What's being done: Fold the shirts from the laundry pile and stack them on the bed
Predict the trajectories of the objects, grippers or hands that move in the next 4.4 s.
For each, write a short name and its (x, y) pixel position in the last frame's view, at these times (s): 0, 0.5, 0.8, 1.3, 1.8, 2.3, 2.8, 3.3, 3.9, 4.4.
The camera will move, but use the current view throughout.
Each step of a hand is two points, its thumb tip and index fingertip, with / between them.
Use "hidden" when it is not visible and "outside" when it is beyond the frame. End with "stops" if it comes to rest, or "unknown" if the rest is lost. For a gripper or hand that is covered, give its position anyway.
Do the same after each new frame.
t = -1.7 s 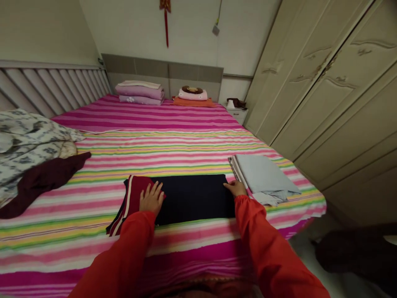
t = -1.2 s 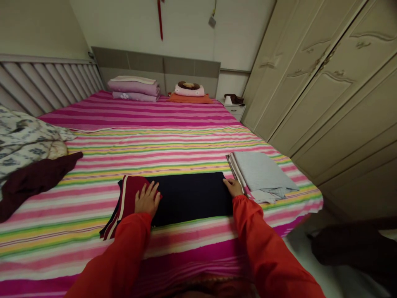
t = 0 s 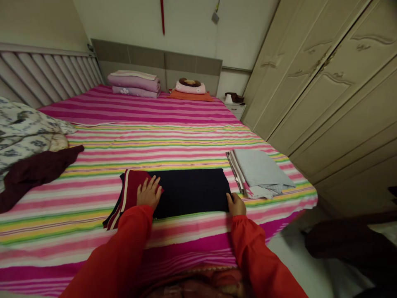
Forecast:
navy shirt with red and white trim: (174, 193) (173, 193) (173, 193) (172, 193) (174, 196) (174, 196) (174, 196) (174, 196) (178, 194) (195, 192)
left hand: (159, 187)/(159, 178) (159, 186)/(158, 178) (176, 207)/(177, 195) (188, 218)/(194, 215) (186, 195)/(190, 188) (171, 192)/(172, 182) (173, 193)/(174, 183) (152, 194)/(143, 184) (133, 202)/(131, 197) (178, 192)/(172, 172)
right hand: (227, 193)/(227, 197) (228, 195)/(228, 197) (228, 194)/(227, 196) (228, 194)/(228, 196) (208, 194)/(208, 182) (201, 181)/(201, 174) (198, 180)/(198, 173) (215, 181)/(218, 174) (164, 170)/(164, 168) (185, 170)/(168, 171)

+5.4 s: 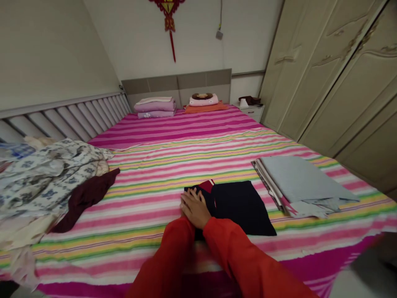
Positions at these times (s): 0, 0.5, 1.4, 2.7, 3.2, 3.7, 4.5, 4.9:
navy shirt with red and white trim: (228, 209) (226, 210) (226, 210) (215, 211) (205, 210) stops
right hand: (184, 205)/(180, 194) (200, 187)/(200, 181) (237, 208)/(238, 198) (227, 188)/(222, 186) (195, 205)/(190, 198) (198, 213)/(195, 203) (204, 229)/(199, 215) (201, 231)/(198, 212)

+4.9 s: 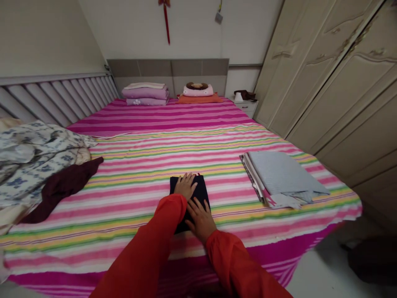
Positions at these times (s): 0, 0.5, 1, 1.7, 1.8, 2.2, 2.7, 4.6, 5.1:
navy shirt with red and white trim: (190, 201) (190, 201) (190, 201) (190, 201) (188, 204) (187, 205) (243, 205) (279, 170) (280, 176)
left hand: (197, 183)/(197, 175) (177, 190)/(176, 180) (176, 191)/(177, 181) (175, 190)/(176, 180) (175, 190)/(176, 180) (175, 189)/(175, 181) (174, 189)/(174, 183) (175, 192)/(176, 187) (171, 196)/(172, 190)
right hand: (185, 220)/(184, 203) (184, 212)/(182, 199) (190, 184)/(189, 175) (188, 231)/(186, 217) (197, 213)/(201, 201) (191, 202)/(194, 196) (247, 198)/(245, 191) (250, 167)/(251, 162) (203, 195)/(206, 186)

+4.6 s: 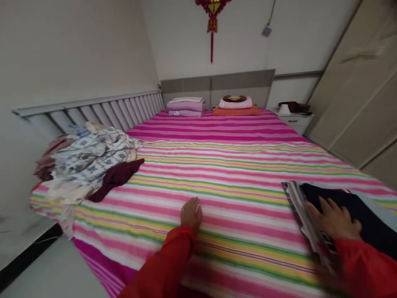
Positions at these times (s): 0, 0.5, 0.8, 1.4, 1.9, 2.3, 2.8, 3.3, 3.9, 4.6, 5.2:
navy shirt with red and white trim: (355, 219) (361, 263) stops
maroon shirt: (118, 175) (118, 175) (118, 175) (81, 180) (176, 242) (169, 264) (218, 251) (219, 272) (217, 260) (242, 282) outside
left hand: (198, 206)/(200, 200) (195, 209)/(196, 202) (128, 193)/(118, 188) (142, 188)/(142, 184) (205, 283)/(212, 272) outside outside/(204, 281) (216, 263)/(210, 251) (150, 242)/(159, 234) (211, 277)/(217, 258) (220, 224)/(219, 218)
right hand: (299, 200)/(300, 194) (229, 218)/(234, 208) (230, 219)/(234, 209) (231, 218)/(234, 208) (231, 217)/(234, 208) (188, 278)/(191, 250) (248, 239)/(237, 231) (234, 294)/(228, 280) (291, 265)/(293, 249) outside outside

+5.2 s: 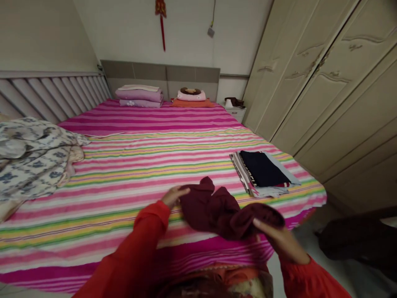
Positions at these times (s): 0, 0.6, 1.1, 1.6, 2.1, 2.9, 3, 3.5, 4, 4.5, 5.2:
maroon shirt: (220, 211) (169, 203) (162, 217) (175, 223) (184, 206) (172, 192) (172, 192) (168, 205) (167, 205) (168, 198) (168, 198)
left hand: (191, 190)/(190, 188) (123, 203)/(125, 199) (142, 246)/(140, 251) (62, 245)/(90, 228) (92, 188)/(108, 183) (129, 203)/(127, 203) (122, 202)/(122, 202) (108, 226)/(110, 228) (124, 234)/(111, 233) (91, 223)/(87, 228) (104, 216)/(104, 213)
right hand: (252, 220)/(246, 217) (226, 206)/(225, 200) (202, 233)/(206, 222) (248, 199)/(243, 200) (242, 143)/(234, 141) (200, 213)/(206, 207) (206, 208)/(209, 205) (222, 216)/(227, 220) (207, 217)/(207, 206) (213, 207)/(220, 213) (214, 189)/(216, 188)

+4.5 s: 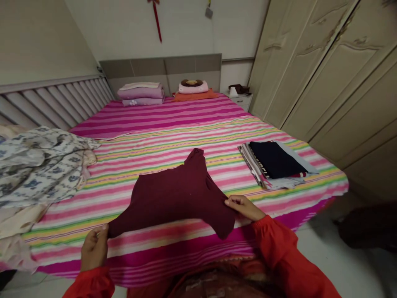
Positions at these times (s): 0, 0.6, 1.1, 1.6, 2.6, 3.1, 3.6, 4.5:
maroon shirt: (179, 195) (178, 195) (177, 195) (177, 192) (196, 182) (184, 159) (181, 148) (180, 182)
left hand: (109, 223)/(106, 227) (120, 215)/(120, 212) (138, 227)/(133, 211) (126, 207)/(125, 202) unknown
right hand: (225, 202)/(232, 208) (224, 184)/(226, 183) (220, 214)/(224, 201) (244, 192)/(243, 186) (319, 152)/(329, 143) (257, 111)/(258, 103) (242, 154)/(240, 152) (217, 167)/(217, 170)

